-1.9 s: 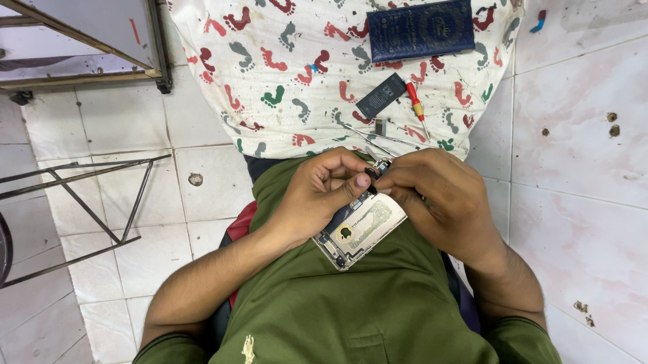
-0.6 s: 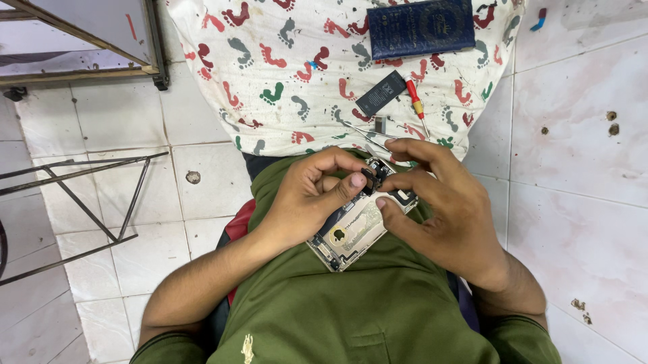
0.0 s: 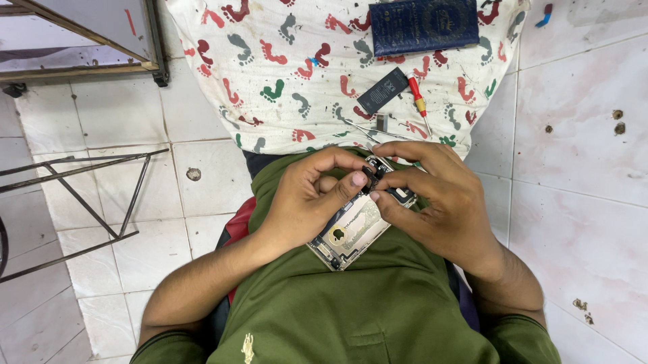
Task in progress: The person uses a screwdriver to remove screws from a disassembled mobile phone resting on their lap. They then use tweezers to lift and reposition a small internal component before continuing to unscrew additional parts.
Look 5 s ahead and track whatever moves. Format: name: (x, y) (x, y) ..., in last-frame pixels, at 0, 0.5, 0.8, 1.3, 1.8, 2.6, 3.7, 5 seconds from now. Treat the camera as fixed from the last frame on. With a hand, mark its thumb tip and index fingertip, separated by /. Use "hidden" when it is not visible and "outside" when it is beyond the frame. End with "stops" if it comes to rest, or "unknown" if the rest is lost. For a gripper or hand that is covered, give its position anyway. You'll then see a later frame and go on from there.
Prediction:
left hand: (359, 179)/(366, 172) (356, 174)/(364, 169) (357, 174)/(363, 167) (354, 176)/(358, 169) (357, 178)/(363, 171) (358, 174)/(364, 169) (352, 176)/(359, 166) (352, 193)/(365, 160)

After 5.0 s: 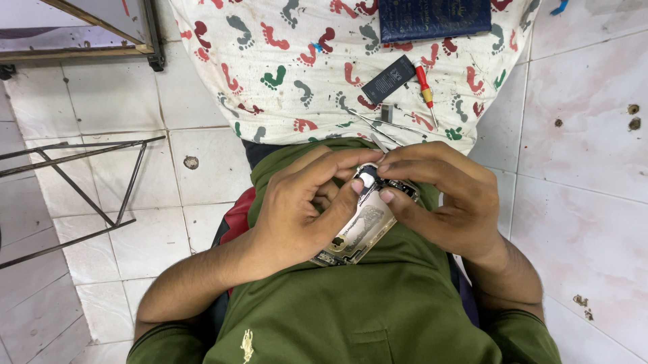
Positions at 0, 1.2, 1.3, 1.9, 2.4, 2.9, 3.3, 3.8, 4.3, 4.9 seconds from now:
left hand: (356, 187)/(371, 153) (367, 205)/(374, 159) (367, 207)/(376, 159) (363, 212)/(372, 174) (362, 213)/(366, 170) (362, 217)/(367, 172) (367, 217)/(375, 169) (368, 219)/(374, 168) (372, 216)/(385, 179) (365, 208)/(387, 170)
right hand: (386, 193)/(388, 170) (390, 197)/(390, 173) (392, 193)/(393, 169) (386, 197)/(398, 177) (380, 214)/(378, 193) (392, 201)/(393, 193) (399, 193)/(403, 186) (402, 186)/(408, 177) (408, 202)/(407, 200) (404, 205)/(403, 195)

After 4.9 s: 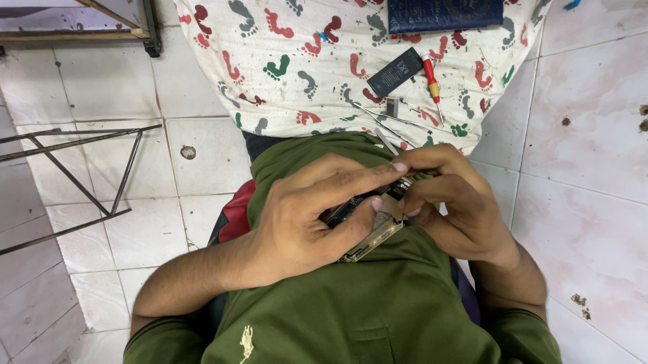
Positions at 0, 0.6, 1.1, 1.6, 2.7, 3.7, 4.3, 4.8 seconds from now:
left hand: (371, 206)/(395, 168) (377, 203)/(392, 171) (385, 209)/(392, 186) (371, 207)/(379, 184) (368, 208)/(372, 194) (378, 215)/(363, 207) stops
right hand: (408, 202)/(409, 193) (416, 204)/(433, 173) (407, 206)/(447, 190) (392, 209)/(432, 179) (400, 200)/(390, 175) (398, 205)/(385, 179) (392, 202)/(385, 184) (392, 206)/(387, 185)

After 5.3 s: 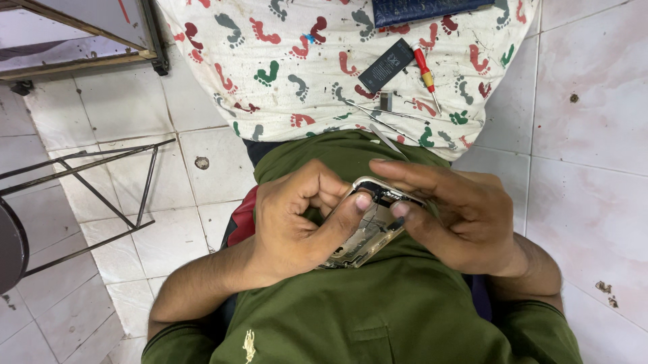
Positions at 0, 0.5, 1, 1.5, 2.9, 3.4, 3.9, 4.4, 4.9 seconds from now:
opened gold phone housing: (369, 221) (368, 224) (373, 226) (366, 218) (342, 183) (351, 185) (364, 221) (360, 225) (359, 231)
red and yellow screwdriver: (427, 77) (427, 77) (427, 77) (427, 77) (425, 75) (475, 71) (486, 157) (476, 174) (478, 190)
left hand: (360, 199)/(343, 206) (362, 200)/(343, 208) (366, 210)/(349, 212) (349, 184)/(344, 185) (331, 137)/(339, 125) (341, 130)/(350, 108) (378, 201)/(377, 170) (376, 218)/(372, 201) (369, 215)/(368, 204)
right hand: (400, 204)/(388, 162) (386, 206)/(385, 168) (391, 213)/(387, 182) (382, 212)/(393, 156) (419, 85)/(427, 58) (473, 77)/(526, 14) (481, 163)/(565, 112) (475, 179)/(561, 130) (474, 190)/(559, 170)

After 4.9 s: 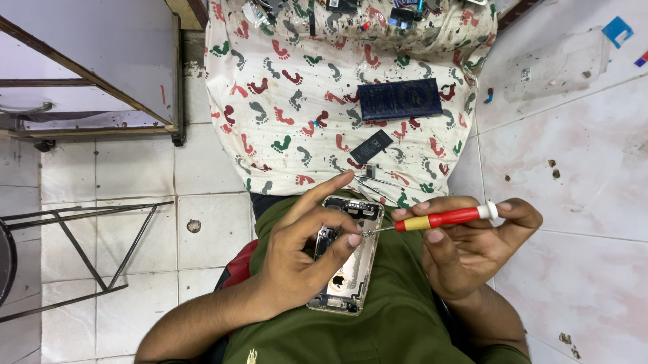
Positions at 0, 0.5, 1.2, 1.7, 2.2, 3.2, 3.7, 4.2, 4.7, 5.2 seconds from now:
red and yellow screwdriver: (435, 220) (443, 237) (451, 250) (449, 238) (451, 243) (461, 251) (460, 253) (452, 244) (432, 219) (423, 217)
left hand: (354, 240)/(353, 233) (353, 242)/(352, 235) (355, 248)/(352, 239) (356, 247)/(351, 239) (354, 246)/(352, 236) (357, 245)/(355, 240) (356, 245)/(355, 238) (343, 235)/(359, 215) (335, 252)/(355, 197) (344, 241)/(355, 191)
right hand: (435, 227)/(493, 211) (438, 244)/(501, 230) (437, 251)/(499, 234) (440, 244)/(500, 225) (442, 244)/(507, 239) (465, 241)/(515, 214) (461, 258)/(532, 238) (461, 235)/(503, 209) (433, 227)/(492, 212) (423, 224)/(480, 212)

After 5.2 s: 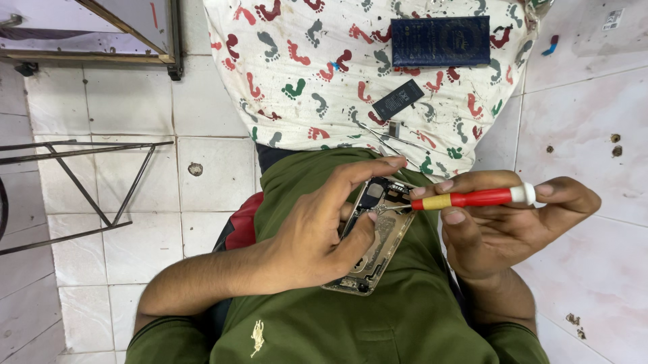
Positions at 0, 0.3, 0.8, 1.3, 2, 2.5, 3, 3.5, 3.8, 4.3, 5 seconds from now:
red and yellow screwdriver: (464, 200) (467, 203) (489, 201) (493, 196) (488, 193) (489, 197) (488, 196) (489, 201) (491, 207) (494, 222) (490, 224)
left hand: (364, 216)/(385, 161) (368, 214)/(385, 165) (374, 214)/(382, 171) (370, 219)/(381, 171) (375, 210)/(381, 172) (378, 208)/(383, 169) (379, 207)/(383, 169) (378, 213)/(382, 173) (380, 211)/(384, 174) (377, 204)/(383, 168) (376, 202)/(385, 170)
right hand: (456, 204)/(526, 196) (460, 204)/(538, 193) (474, 211)/(491, 195) (482, 197)/(570, 185) (473, 201)/(550, 178) (475, 199)/(564, 198) (474, 199)/(566, 198) (476, 203)/(574, 201) (478, 200)/(581, 213) (476, 218)/(524, 204) (466, 219)/(497, 200)

